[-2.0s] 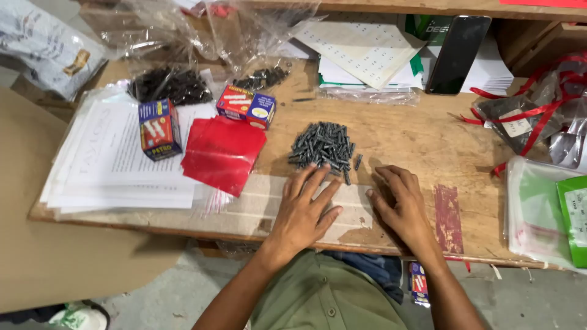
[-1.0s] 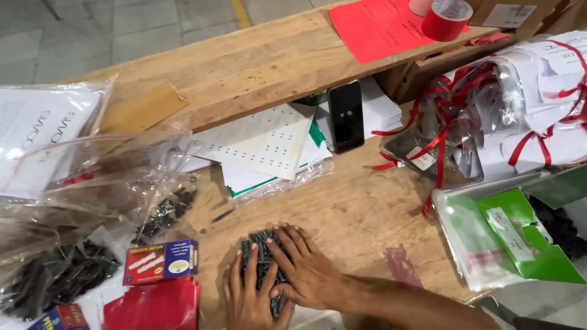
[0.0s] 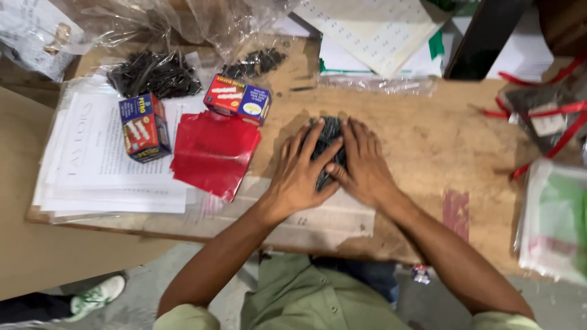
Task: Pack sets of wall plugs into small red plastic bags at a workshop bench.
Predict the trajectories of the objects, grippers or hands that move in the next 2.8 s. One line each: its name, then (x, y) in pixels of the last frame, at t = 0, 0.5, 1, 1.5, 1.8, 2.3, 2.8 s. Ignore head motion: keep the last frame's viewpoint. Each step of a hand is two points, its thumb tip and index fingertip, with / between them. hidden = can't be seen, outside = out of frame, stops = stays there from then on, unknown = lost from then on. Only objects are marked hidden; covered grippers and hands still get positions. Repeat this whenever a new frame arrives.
left hand: (338, 184)/(340, 140) (333, 181)/(331, 135) (315, 194)/(298, 153) (304, 222)/(289, 187) (307, 217)/(297, 193) (312, 211)/(304, 190) (293, 215)/(281, 191)
right hand: (326, 168)/(346, 122) (325, 166)/(341, 121) (374, 171)/(408, 122) (354, 207)/(386, 178) (357, 207)/(387, 178) (362, 206)/(387, 177) (349, 210)/(374, 181)

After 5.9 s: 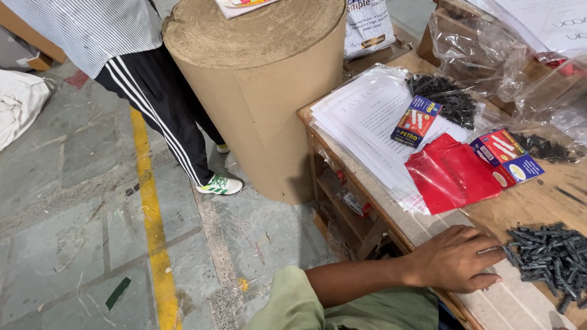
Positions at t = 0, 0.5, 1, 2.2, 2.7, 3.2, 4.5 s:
left hand: (497, 284)/(501, 255) (494, 286)/(499, 263) (494, 286)/(501, 260) (502, 293)/(510, 268) (504, 297)/(513, 269) (508, 293)/(530, 249) (495, 279)/(508, 241)

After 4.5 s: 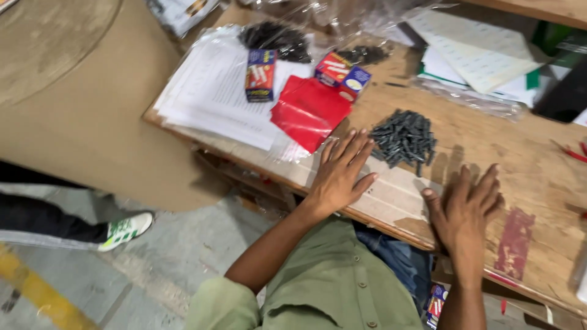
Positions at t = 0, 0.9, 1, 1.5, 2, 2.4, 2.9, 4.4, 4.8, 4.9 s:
red plastic hardware bag: (309, 114) (309, 109) (311, 109) (304, 113) (329, 137) (324, 139) (326, 138) (334, 135) stops
left hand: (373, 173)/(367, 139) (314, 119)/(314, 112) (311, 114)/(310, 106) (279, 117)/(277, 110) (335, 141)/(335, 138) (337, 147)/(333, 137) (335, 151)/(332, 138) (345, 151)/(343, 136) stops
right hand: (425, 191)/(465, 167) (424, 187)/(453, 169) (424, 187)/(453, 169) (437, 192)/(474, 169) (445, 205)/(473, 186) (433, 197)/(458, 179) (431, 201)/(452, 177) unknown

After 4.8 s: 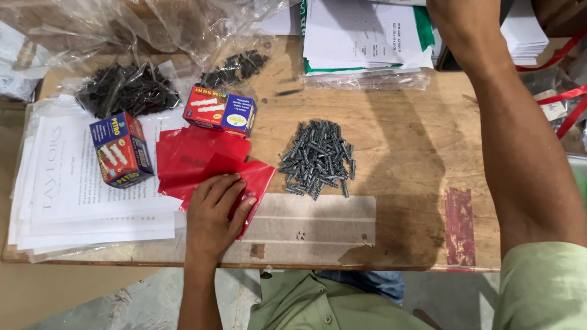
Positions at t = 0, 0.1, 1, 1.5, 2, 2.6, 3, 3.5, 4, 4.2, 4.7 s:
red plastic hardware bag: (231, 187) (232, 187) (234, 194) (233, 189) (233, 190) (230, 179) (269, 183) (271, 191) (269, 198) (268, 195) (276, 200)
cream label sheet: hidden hidden (372, 16) (336, 20) (338, 17) (342, 75) (330, 95) stops
left hand: (252, 198)/(242, 182) (252, 198)/(242, 182) (252, 201)/(243, 183) (258, 208)/(242, 186) (251, 203)/(246, 191) (245, 193)/(240, 188) (218, 211)/(225, 208) (238, 225)/(222, 190) (270, 236)/(225, 221) (272, 238)/(222, 225) (279, 244)/(233, 240)

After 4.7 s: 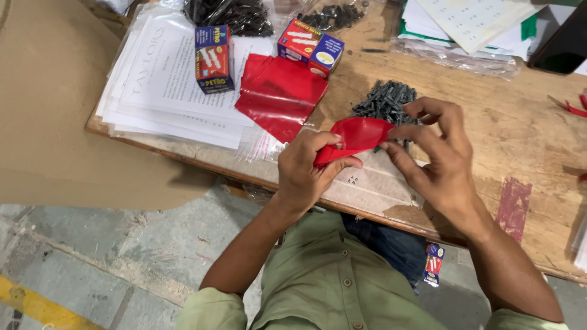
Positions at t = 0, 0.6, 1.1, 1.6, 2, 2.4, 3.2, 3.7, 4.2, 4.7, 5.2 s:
pile of grey wall plugs: (387, 105) (387, 105) (383, 113) (371, 104) (357, 99) (364, 97) (355, 104) stops
red plastic hardware bag: (354, 138) (339, 139) (315, 107) (285, 114) stops
grey wall plug: hidden hidden hidden hidden hidden hidden (477, 136) (471, 140) (459, 143) (486, 144) (465, 145)
small bunch of grey wall plugs: hidden hidden hidden hidden hidden hidden (415, 125) (430, 134) (444, 143) (457, 139) (470, 146)
left hand: (360, 164)/(333, 139) (361, 157)/(345, 130) (334, 117)/(335, 104) (392, 153)/(376, 103) (383, 145)/(362, 95) (381, 149)/(377, 113) (421, 141)/(428, 124) (425, 139)/(437, 129) (436, 128)/(453, 125) (465, 135)/(470, 123) (426, 164)/(460, 125)
right hand: (384, 150)/(390, 134) (366, 157)/(356, 139) (380, 147)/(393, 95) (357, 123)/(364, 88) (354, 119)/(363, 77) (387, 147)/(383, 129) (489, 148)/(488, 131) (486, 149)/(488, 134) (479, 150)/(481, 138) (501, 153)/(504, 144) (470, 164)/(497, 129)

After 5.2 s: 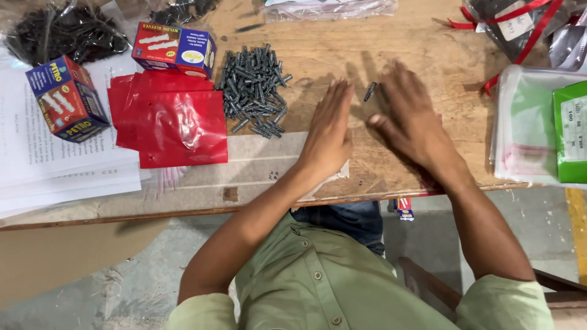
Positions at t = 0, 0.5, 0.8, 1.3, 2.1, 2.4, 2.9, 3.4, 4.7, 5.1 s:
small bunch of grey wall plugs: (372, 96) (387, 98) stops
pair of grey wall plugs: hidden hidden hidden (274, 121) (297, 129) (381, 85) (401, 91) (393, 97) stops
pair of grey wall plugs: hidden hidden hidden hidden hidden hidden hidden (258, 153) (241, 168) (245, 166)
left hand: (336, 132)/(350, 83) (297, 181)/(305, 160) (281, 203)/(289, 193) (255, 204)/(262, 194) (256, 155)/(253, 141) (254, 155)/(256, 140) (251, 154)/(254, 138) (260, 163)/(257, 145) (229, 161)/(238, 151) (226, 159)/(243, 149)
right hand: (373, 119)/(384, 74) (427, 83)/(438, 52) (354, 114)/(341, 102) (280, 132)/(277, 123) (300, 141)/(293, 135) (383, 98)/(378, 89) (414, 97)/(416, 77) (399, 112)/(394, 108) (276, 142)/(277, 134) (282, 147)/(282, 144)

